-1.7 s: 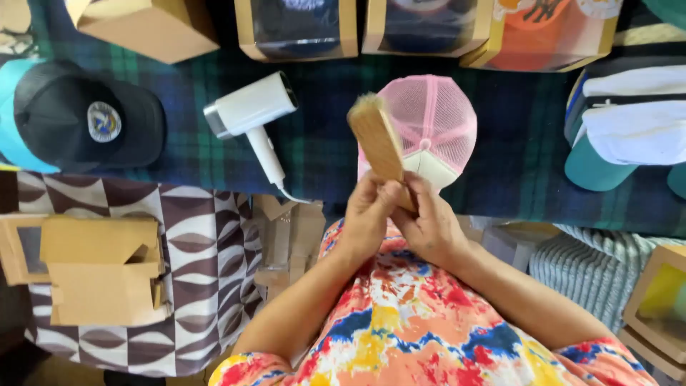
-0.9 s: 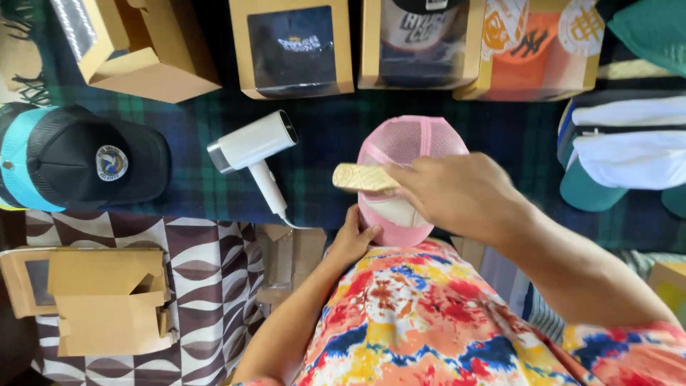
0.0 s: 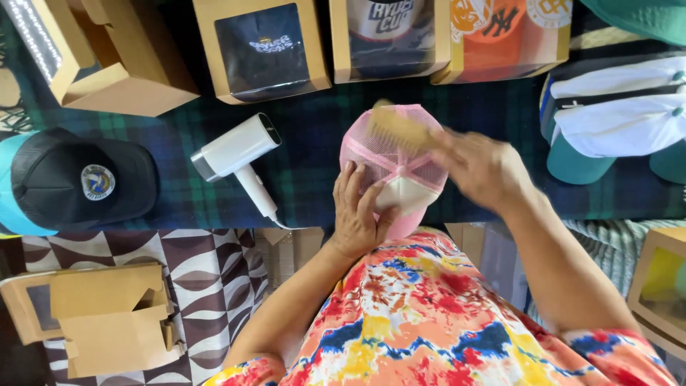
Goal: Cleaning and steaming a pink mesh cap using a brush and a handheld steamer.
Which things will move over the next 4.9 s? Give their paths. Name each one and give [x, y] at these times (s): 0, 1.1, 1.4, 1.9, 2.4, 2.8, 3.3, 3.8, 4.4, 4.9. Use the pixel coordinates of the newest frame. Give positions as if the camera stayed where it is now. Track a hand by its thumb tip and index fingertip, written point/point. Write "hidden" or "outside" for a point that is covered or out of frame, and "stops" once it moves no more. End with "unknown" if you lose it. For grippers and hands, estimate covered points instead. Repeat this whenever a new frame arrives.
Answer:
wooden bristle brush: [407, 131] [413, 173] [448, 114] [450, 113] [465, 156] [468, 174] [432, 182] [446, 171] [365, 225] [378, 235]
left hand: [399, 210]/[381, 181] [394, 216]/[383, 183] [395, 215]/[383, 183] [393, 214]/[382, 181] [394, 216]/[385, 182] [395, 215]/[385, 183] [361, 211]/[330, 183] [358, 210]/[356, 206] [320, 205]/[362, 216] [355, 207]/[357, 214]
right hand: [442, 155]/[436, 134] [450, 205]/[444, 179] [470, 140]/[474, 121] [470, 145]/[467, 130] [471, 186]/[465, 187] [467, 215]/[465, 206] [446, 213]/[455, 213] [459, 197]/[468, 209] [382, 244]/[389, 231] [407, 242]/[398, 235]

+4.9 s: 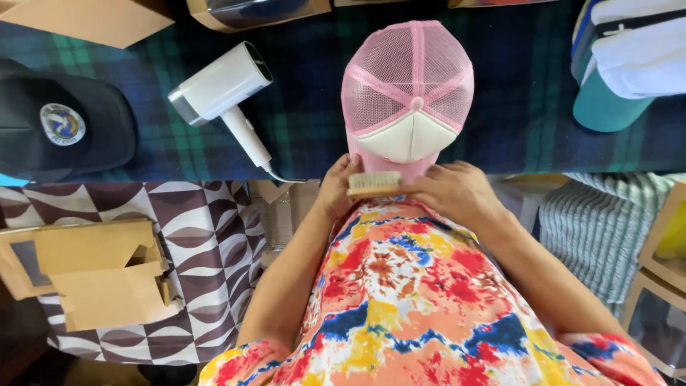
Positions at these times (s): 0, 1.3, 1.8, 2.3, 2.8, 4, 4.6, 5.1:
wooden bristle brush: [382, 187] [400, 161] [453, 103] [430, 118] [506, 34] [371, 25] [437, 13] [428, 65]
left hand: [356, 156]/[359, 164] [356, 155]/[361, 165] [355, 154]/[361, 163] [356, 155]/[361, 164] [357, 155]/[354, 164] [354, 30]/[340, 39] [403, 25]/[384, 33] [399, 82]/[383, 77]
right hand: [415, 193]/[405, 186] [429, 175]/[449, 169] [466, 143]/[468, 141] [457, 149]/[466, 141] [512, 74]/[507, 76] [402, 145]/[403, 144] [399, 145]/[404, 146] [398, 149]/[401, 145]

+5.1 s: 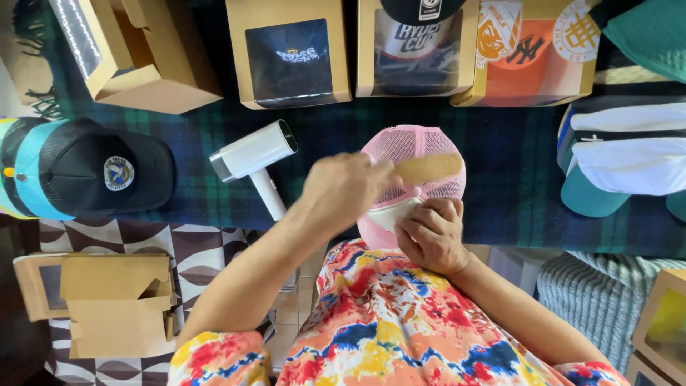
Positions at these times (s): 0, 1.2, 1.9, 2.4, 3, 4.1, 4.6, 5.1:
wooden bristle brush: [422, 169] [339, 179] [322, 191] [392, 181] [467, 153] [484, 200] [478, 145] [464, 218]
left hand: [399, 181]/[387, 173] [328, 198]/[326, 207] [325, 218]/[333, 224] [386, 225]/[383, 217] [379, 233]/[365, 205] [382, 227]/[365, 198] [381, 231]/[364, 203] [377, 231]/[367, 208]
right hand: [396, 229]/[399, 226] [396, 227]/[397, 224] [392, 230]/[396, 226] [426, 232]/[421, 206] [496, 196]/[496, 180] [488, 234]/[477, 228] [488, 172]/[496, 178] [472, 253]/[483, 252]

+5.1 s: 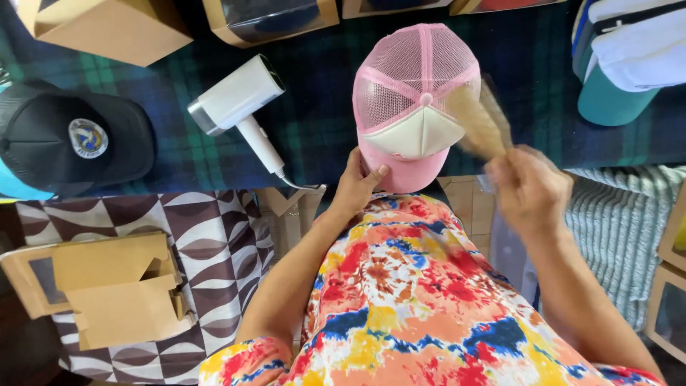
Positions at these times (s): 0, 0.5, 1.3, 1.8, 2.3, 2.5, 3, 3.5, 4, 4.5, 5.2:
wooden bristle brush: [485, 124] [462, 174] [401, 170] [428, 142] [484, 71] [526, 59] [507, 63] stops
pink and white mesh cap: [415, 106] [415, 106] [415, 106] [415, 106] [415, 106] [415, 106] [415, 101] [325, 66] [327, 60] [467, 99] [456, 118]
left hand: [385, 166]/[370, 145] [367, 149]/[379, 151] [368, 156]/[374, 165] [365, 154]/[372, 161] [364, 155]/[372, 163] [366, 154]/[373, 161] [363, 98]/[354, 87] [261, 72]/[266, 62] [258, 90]/[247, 58] [414, 145]/[420, 144] [398, 133]/[391, 125]
right hand: [497, 162]/[508, 160] [480, 192]/[488, 185] [427, 176]/[423, 174] [445, 164]/[458, 154] [488, 98]/[490, 113] [528, 107]/[537, 85] [481, 58]/[448, 58] outside/[351, 6] [392, 23]/[391, 17] [533, 105]/[524, 119] [514, 111]/[523, 90]

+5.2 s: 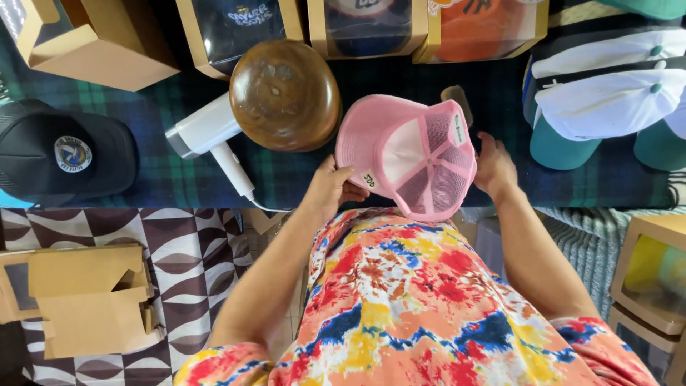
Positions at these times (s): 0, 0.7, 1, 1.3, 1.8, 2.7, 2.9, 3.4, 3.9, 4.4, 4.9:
wooden bristle brush: [459, 107] [401, 169] [397, 99] [397, 170] [386, 169] [398, 172] [437, 93] [476, 77] [436, 107] [413, 138] [381, 166]
pink and white mesh cap: [408, 157] [424, 157] [422, 160] [427, 161] [429, 160] [434, 157] [428, 159] [428, 164] [428, 159] [433, 157] [435, 157]
left hand: [356, 168]/[353, 159] [380, 178]/[373, 160] [384, 181]/[375, 164] [382, 184]/[373, 166] [384, 186]/[376, 172] [385, 186]/[375, 166] [390, 186]/[380, 168] [388, 188]/[380, 169] [389, 188]/[381, 169] [385, 187]/[381, 172] [384, 184]/[385, 181]
right hand: [471, 152]/[480, 133] [419, 166]/[423, 179] [407, 126]/[408, 141] [415, 177]/[432, 190] [405, 174]/[421, 186] [418, 178]/[430, 188] [442, 124]/[439, 135] [477, 105]/[466, 125] [444, 135]/[447, 149] [430, 141]/[432, 157] [424, 185]/[423, 183]

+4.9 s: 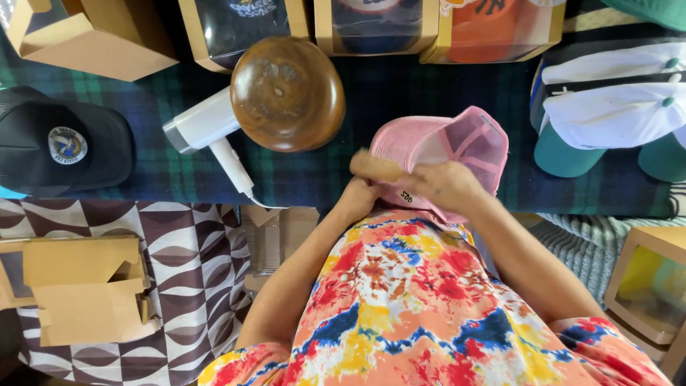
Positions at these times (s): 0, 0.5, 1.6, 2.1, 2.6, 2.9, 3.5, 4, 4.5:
wooden bristle brush: [383, 169] [385, 142] [397, 143] [385, 170] [416, 137] [413, 151] [398, 179] [423, 137] [469, 74]
left hand: [385, 185]/[386, 182] [387, 187]/[378, 181] [385, 184]/[382, 181] [384, 186]/[386, 182] [387, 183]/[387, 175] [389, 188]/[382, 168] [382, 190]/[381, 170] [384, 189]/[386, 170] [386, 183]/[389, 168]
right hand: [425, 189]/[424, 186] [403, 164]/[413, 167] [422, 165]/[424, 162] [404, 179]/[416, 176] [438, 160]/[444, 157] [431, 171]/[442, 175] [413, 187]/[426, 190] [442, 156]/[447, 154] [465, 99]/[461, 123]

